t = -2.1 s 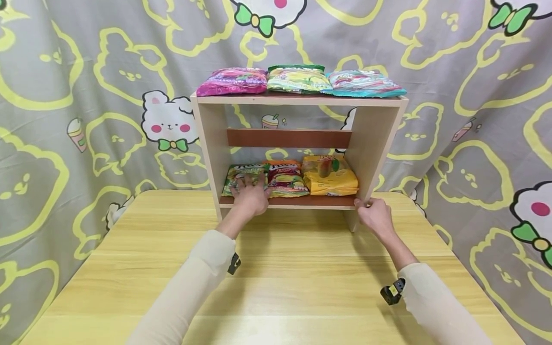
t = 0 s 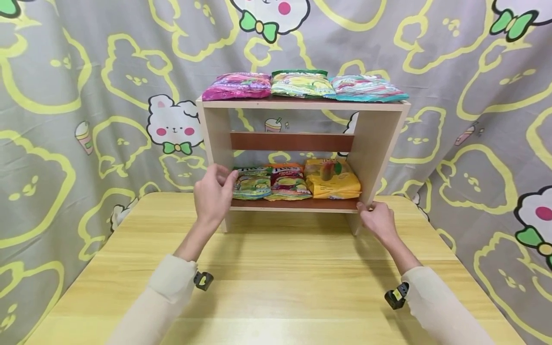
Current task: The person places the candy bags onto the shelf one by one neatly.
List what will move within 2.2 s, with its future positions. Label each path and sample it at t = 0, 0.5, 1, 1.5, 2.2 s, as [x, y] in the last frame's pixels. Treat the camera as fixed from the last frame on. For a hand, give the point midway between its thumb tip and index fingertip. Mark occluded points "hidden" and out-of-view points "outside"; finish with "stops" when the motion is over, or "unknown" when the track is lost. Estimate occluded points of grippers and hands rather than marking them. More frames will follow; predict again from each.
left hand: [232, 172] [217, 182] [223, 205] stops

